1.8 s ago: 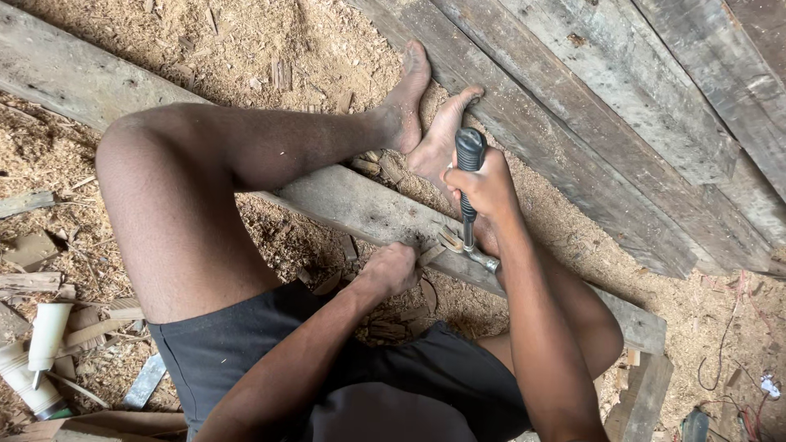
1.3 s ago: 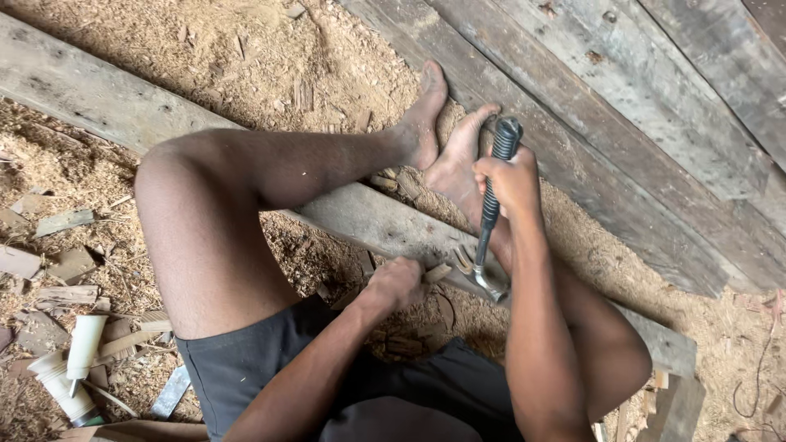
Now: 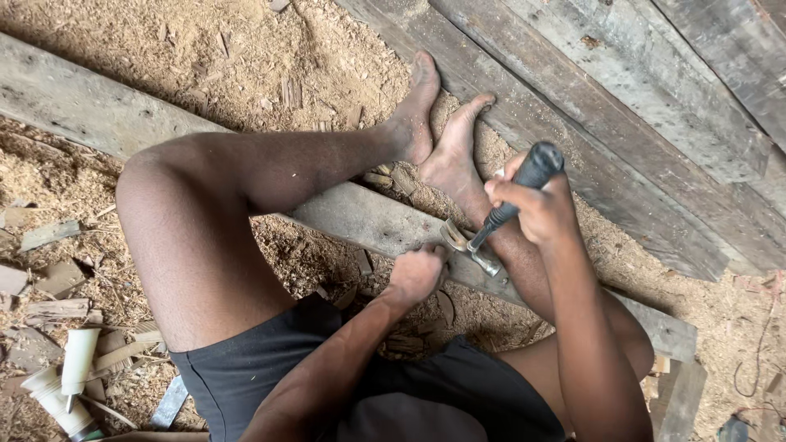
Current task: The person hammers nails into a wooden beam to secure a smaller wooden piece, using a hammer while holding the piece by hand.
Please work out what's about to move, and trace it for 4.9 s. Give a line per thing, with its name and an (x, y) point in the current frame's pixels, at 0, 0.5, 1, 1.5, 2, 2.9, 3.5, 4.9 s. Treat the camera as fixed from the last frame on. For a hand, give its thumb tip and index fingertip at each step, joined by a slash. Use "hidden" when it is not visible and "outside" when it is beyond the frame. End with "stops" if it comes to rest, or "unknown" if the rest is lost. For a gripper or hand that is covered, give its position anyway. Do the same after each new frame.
claw hammer with black ribbed grip: (501, 212) (584, 279) (566, 279) (531, 213) (535, 227) (540, 223) (522, 189) (600, 314)
small flat wooden strip: (441, 273) (446, 234) (429, 338) (439, 302) (449, 282) (449, 288) (458, 260) hidden
left hand: (443, 269)/(435, 261) (441, 245)/(431, 235) (419, 332)/(411, 322) (427, 299)/(413, 297) (444, 285)/(418, 293) (445, 289)/(421, 294) (456, 264)/(447, 254) (447, 259)/(444, 247)
right hand: (495, 188)/(512, 181) (614, 267)/(630, 274) (577, 249)/(595, 254) (539, 160)/(553, 167) (547, 180)/(563, 184) (563, 168)/(569, 172) (537, 128)/(537, 132) (649, 287)/(669, 298)

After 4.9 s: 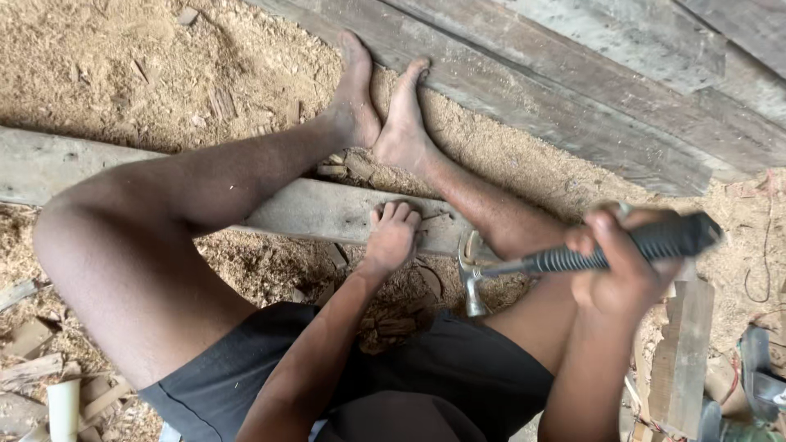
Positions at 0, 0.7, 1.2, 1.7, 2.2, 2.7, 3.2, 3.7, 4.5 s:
claw hammer with black ribbed grip: (559, 260) (485, 144) (492, 146) (483, 134) (486, 142) (497, 160) (505, 189) (511, 231) (533, 306)
small flat wooden strip: hidden (431, 233) (431, 231) (441, 243) (436, 226) (433, 228) (430, 229) (420, 216) (381, 140)
left hand: (419, 235)/(415, 223) (423, 239)/(419, 224) (428, 239)/(420, 220) (420, 255)/(419, 242) (422, 232)/(423, 218) (425, 236)/(423, 221) (425, 239)/(422, 222) (414, 231)/(407, 215) (386, 157)/(363, 151)
right hand: (603, 220)/(625, 227) (488, 85)/(502, 79) (497, 79)/(506, 77) (479, 68)/(481, 70) (488, 68)/(491, 70) (503, 104)/(520, 96) (525, 153)/(544, 147) (517, 225)/(516, 236) (538, 296)/(558, 296)

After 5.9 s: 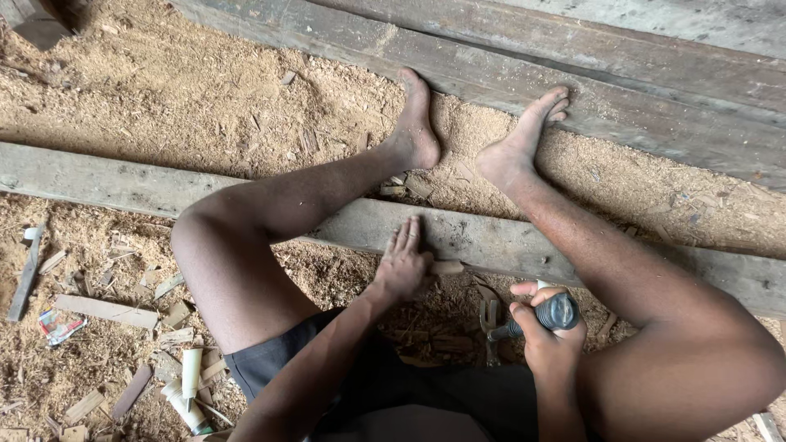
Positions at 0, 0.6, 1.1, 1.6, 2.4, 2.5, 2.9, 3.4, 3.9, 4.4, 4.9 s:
claw hammer with black ribbed grip: (526, 323) (523, 322) (534, 313) hidden hidden hidden (501, 226) (368, 212) (339, 247) (377, 208) (350, 228)
small flat wooden strip: (445, 268) (462, 278) (490, 268) hidden hidden hidden hidden (426, 282) (435, 275) (442, 269) (450, 263)
left hand: (432, 276)/(416, 267) (447, 285)/(426, 282) (468, 269)/(466, 258) (447, 244)/(455, 203) (427, 256)/(433, 222) (422, 269)/(428, 236) (414, 296)/(419, 278) (410, 300)/(408, 290) (432, 308)/(432, 296) (421, 312)/(423, 307) (436, 286)/(432, 285)
right hand: (515, 305)/(532, 308) (509, 305)/(526, 303) (508, 303)/(523, 303) (329, 271)/(332, 263) (322, 244)/(329, 236) (352, 231)/(364, 224) (502, 193)/(526, 188) (343, 218)/(350, 214) (296, 259)/(291, 248) (352, 225)/(357, 213) (326, 246)/(330, 235)

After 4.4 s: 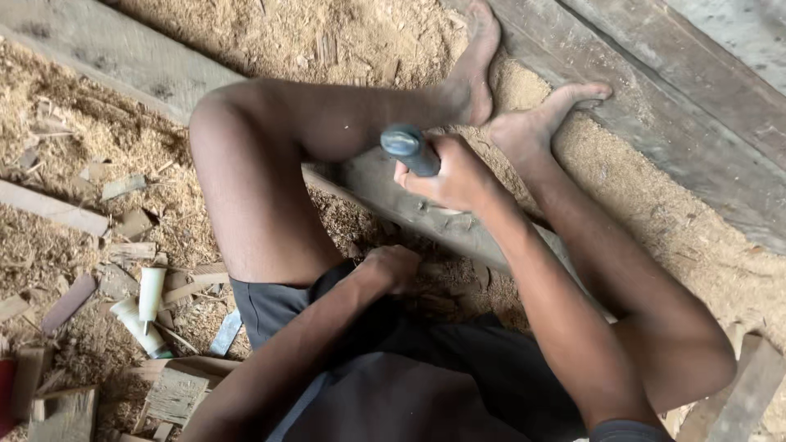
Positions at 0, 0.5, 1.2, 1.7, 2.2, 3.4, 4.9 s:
claw hammer with black ribbed grip: (430, 172) (388, 182) (365, 182) (341, 190) (426, 159) (544, 251) (481, 187)
small flat wooden strip: (429, 245) (436, 241) (442, 245) (437, 241) (442, 247) (430, 222) (423, 276)
left hand: (404, 281)/(404, 276) (418, 259)/(411, 257) (421, 263)/(418, 249) (424, 258)/(421, 253) (430, 267)/(418, 261) (442, 255)/(444, 250) (413, 285)/(390, 281)
right hand: (399, 180)/(403, 170) (357, 193)/(361, 183) (337, 193)/(339, 180) (306, 188)/(303, 183) (402, 164)/(404, 156) (541, 249)/(559, 239) (458, 130)/(473, 125)

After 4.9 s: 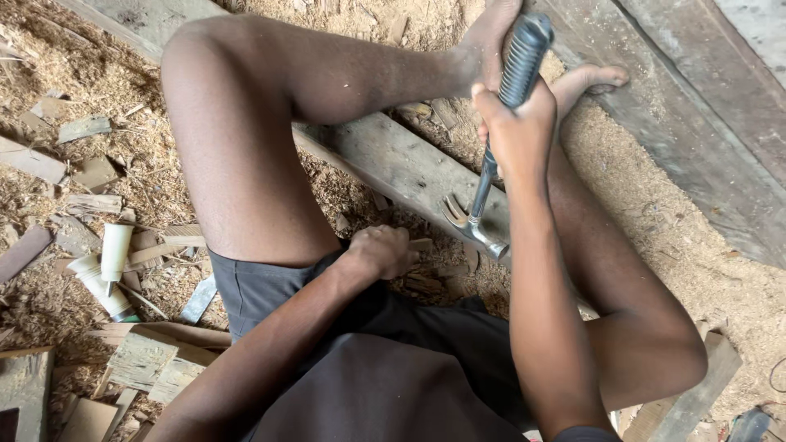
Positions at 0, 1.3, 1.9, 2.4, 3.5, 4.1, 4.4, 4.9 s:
claw hammer with black ribbed grip: (495, 153) (467, 276) (484, 290) (465, 304) (505, 214) (509, 236) (514, 222) (543, 143)
small flat wooden strip: (419, 246) (444, 188) (439, 185) (444, 195) (455, 192) (432, 185) stops
left hand: (409, 254)/(384, 249) (425, 187)/(435, 183) (422, 186)/(432, 182) (432, 197)/(431, 204) (422, 192)/(436, 165) (396, 207)/(414, 122) (391, 176)/(416, 125) (415, 198)/(422, 132)
right hand: (476, 86)/(493, 81) (447, 341)/(451, 335) (456, 349)/(486, 332) (428, 363)/(454, 354) (561, 210)/(571, 218) (537, 233)/(555, 244) (551, 214)/(568, 224) (592, 86)/(613, 86)

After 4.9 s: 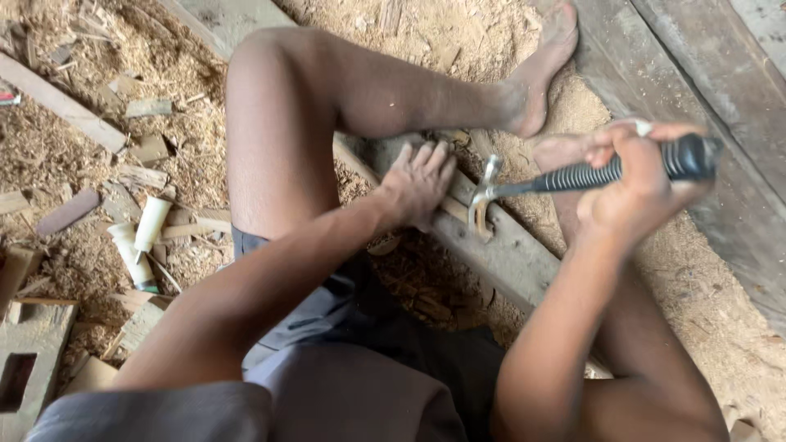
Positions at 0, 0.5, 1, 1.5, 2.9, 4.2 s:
claw hammer with black ribbed grip: (571, 178) (619, 275) (605, 345) (581, 238) (491, 104) (523, 154)
small flat wooden strip: (457, 210) (457, 210) (455, 212) (449, 218) (456, 187) (455, 225)
left hand: (437, 216)/(454, 153) (475, 284)/(489, 278) (461, 257)/(470, 233) (419, 221)/(427, 212) (432, 221)/(441, 204) (444, 233)/(441, 210)
right hand: (628, 130)/(649, 133) (731, 291)/(754, 302) (622, 369)/(663, 360) (614, 168)/(626, 178) (478, 11)/(483, 8) (521, 62)/(540, 61)

